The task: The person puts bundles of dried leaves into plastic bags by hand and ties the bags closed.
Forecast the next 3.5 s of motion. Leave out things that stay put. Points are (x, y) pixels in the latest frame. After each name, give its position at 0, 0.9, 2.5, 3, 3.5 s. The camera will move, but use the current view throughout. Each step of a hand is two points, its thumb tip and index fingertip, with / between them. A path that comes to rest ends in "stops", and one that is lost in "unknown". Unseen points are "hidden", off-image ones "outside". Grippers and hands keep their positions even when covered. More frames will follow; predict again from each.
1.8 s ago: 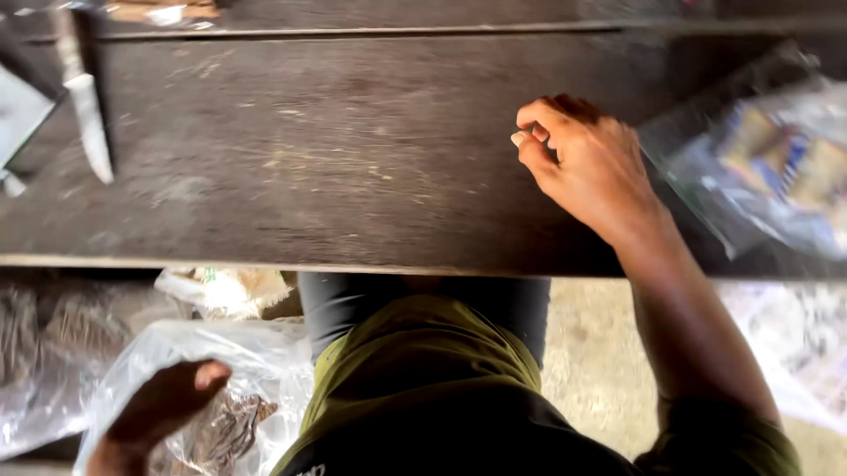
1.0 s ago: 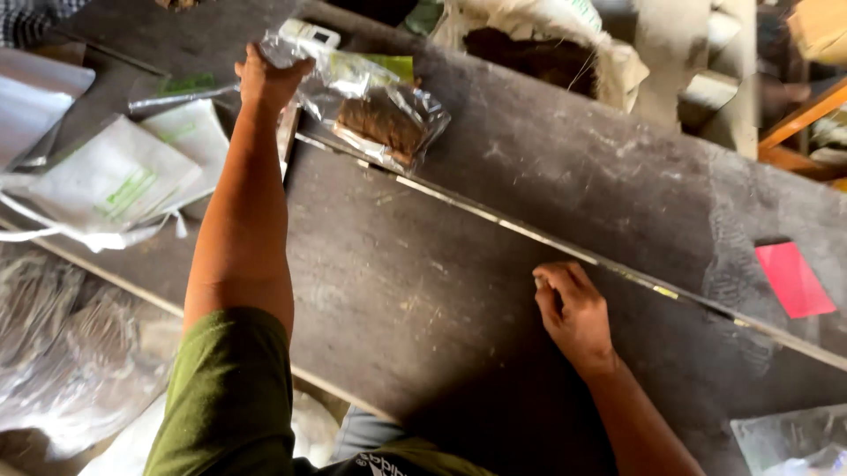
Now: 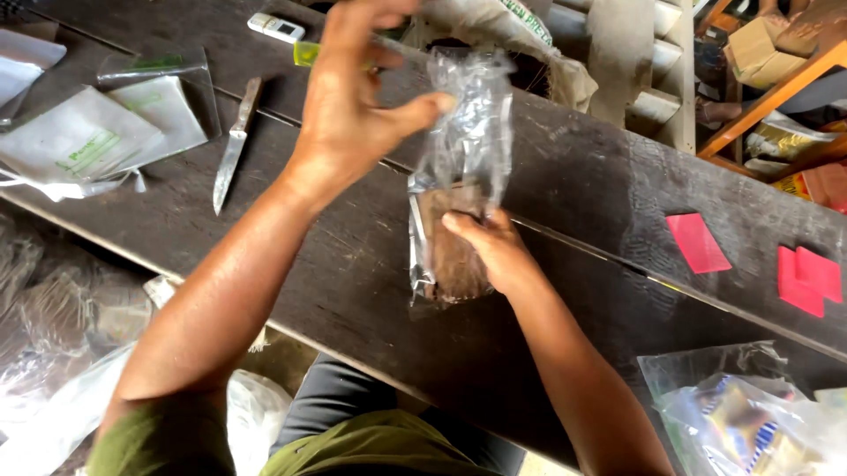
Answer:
clear plastic bag of dried leaves: (457, 222) (447, 235) (402, 277) (399, 281) (450, 266)
left hand: (448, 98)/(417, 8) (464, 175)/(466, 191) unknown
right hand: (450, 220)/(463, 204) (414, 255)/(432, 212) (395, 307)/(399, 261) (395, 303)/(398, 259) (404, 301)/(413, 259)

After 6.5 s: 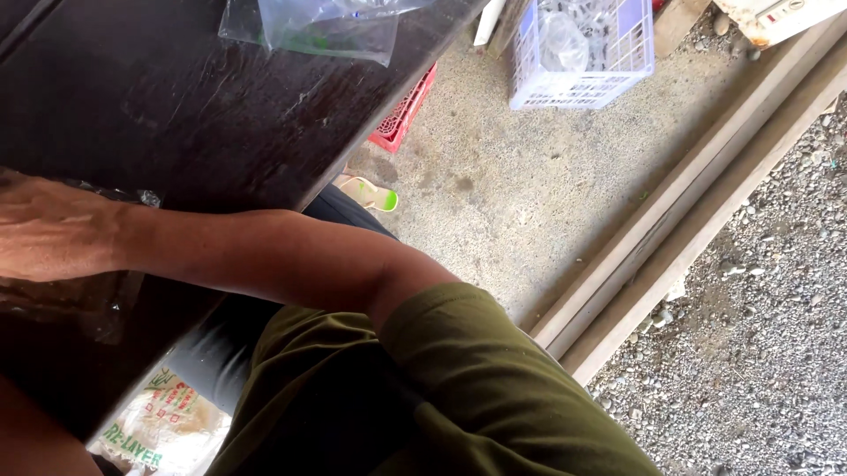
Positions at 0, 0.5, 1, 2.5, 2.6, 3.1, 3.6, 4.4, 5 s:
clear plastic bag of dried leaves: (73, 288) (62, 285) (46, 278) outside outside outside (23, 269) (57, 280) (83, 244)
right hand: (5, 224)/(30, 257) outside/(10, 253) outside outside outside outside outside outside outside

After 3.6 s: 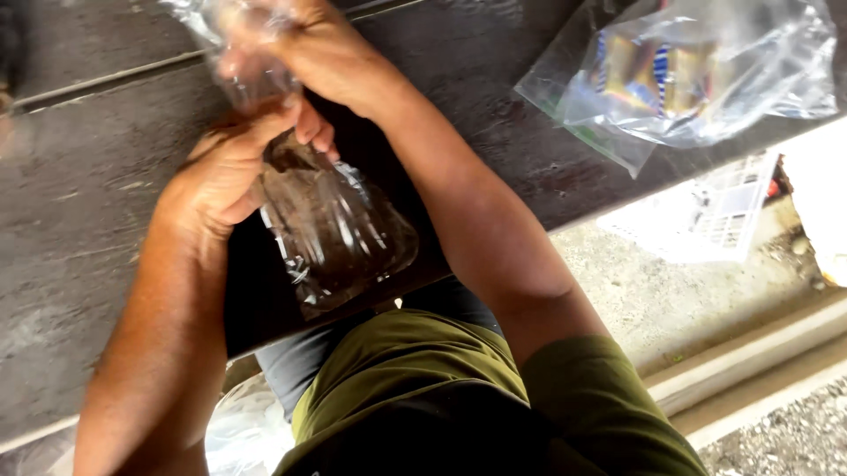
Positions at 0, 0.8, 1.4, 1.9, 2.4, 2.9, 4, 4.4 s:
clear plastic bag of dried leaves: (324, 212) (290, 217) (341, 204) (211, 133) (216, 127) (202, 171) (202, 137) (201, 109)
left hand: (300, 99)/(301, 134) (238, 110)/(264, 135) (307, 100)/(316, 126) (115, 51)/(140, 77) (115, 47)/(151, 71) (142, 64)/(159, 86) unknown
right hand: (227, 24)/(236, 48) (247, 99)/(227, 139) outside/(276, 10) (188, 208)/(122, 155) (194, 205)/(130, 145) (178, 143)/(98, 113) (367, 117)/(362, 122) (242, 50)/(288, 97)

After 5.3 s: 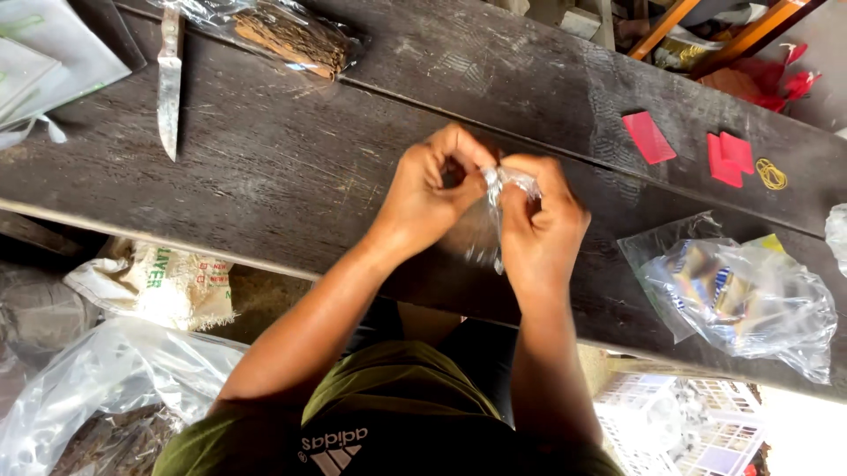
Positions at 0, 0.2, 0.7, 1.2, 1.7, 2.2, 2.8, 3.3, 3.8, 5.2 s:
clear plastic bag of dried leaves: (484, 218) (488, 251) (479, 261) (467, 234) (473, 238) (462, 227) (436, 256) (450, 252) (463, 240) (457, 243)
left hand: (489, 178)/(495, 161) (487, 201)/(494, 183) (482, 219)/(489, 219) (456, 205)/(466, 189) (466, 217)/(471, 197) (447, 219)/(424, 139) (449, 234)/(459, 155) (455, 210)/(447, 146) (471, 210)/(451, 132) (465, 205)/(437, 129)
right hand: (515, 178)/(506, 162) (515, 199)/(515, 182) (502, 225)/(518, 222) (466, 234)/(515, 225) (466, 229)/(519, 216) (470, 227)/(520, 198) (457, 233)/(491, 183) (479, 217)/(456, 213) (493, 207)/(478, 203) (477, 207)/(474, 201)

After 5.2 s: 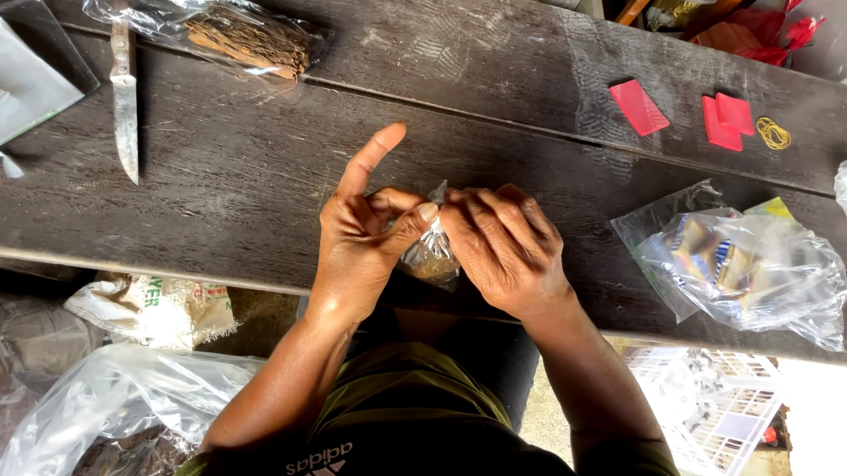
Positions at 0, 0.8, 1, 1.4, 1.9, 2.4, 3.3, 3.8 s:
clear plastic bag of dried leaves: (430, 251) (447, 243) (456, 245) (459, 240) (460, 152) (435, 214) (315, 201) outside
left hand: (435, 210)/(399, 129) (467, 249)/(451, 177) (473, 253)/(464, 203) (471, 240)/(460, 197) (444, 160)/(416, 132) (437, 169)/(435, 154) (288, 167)/(282, 133) (62, 428)/(62, 418)
right hand: (446, 213)/(443, 205) (500, 172)/(490, 174) (517, 159)/(512, 153) (521, 142)/(525, 136) (473, 204)/(486, 172) (422, 238)/(435, 187) (474, 233)/(465, 205) (437, 260)/(431, 233)

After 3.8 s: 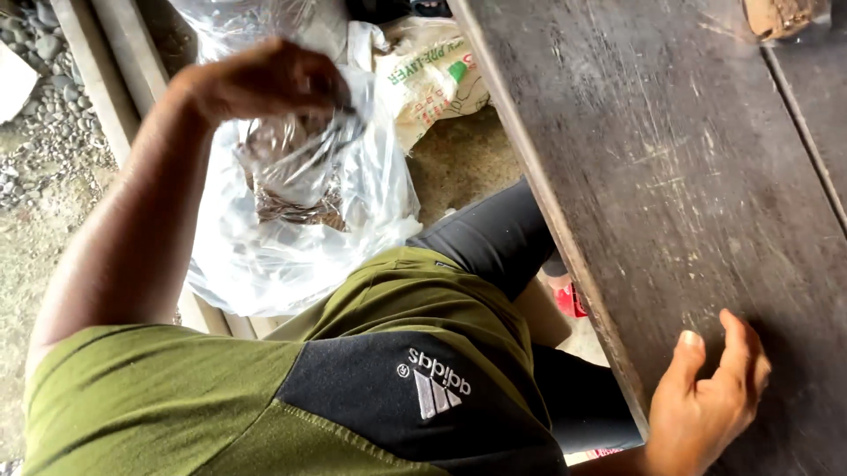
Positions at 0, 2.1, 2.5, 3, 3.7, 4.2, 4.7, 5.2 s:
clear plastic bag of dried leaves: (781, 16) hidden (713, 261) (699, 246) (723, 220) (726, 221) (723, 219) (740, 229)
left hand: (343, 113)/(345, 106) (728, 212)/(676, 198) (707, 291)/(754, 259) (699, 290)/(736, 251) (698, 288)/(732, 246) (711, 297)/(745, 254) (701, 287)/(738, 251) (720, 298)/(763, 257)
right hand: (694, 336)/(725, 314) (770, 373)/(790, 359) (802, 389)/(818, 378) (805, 392)/(814, 384) (800, 383)/(796, 377) outside outside outside

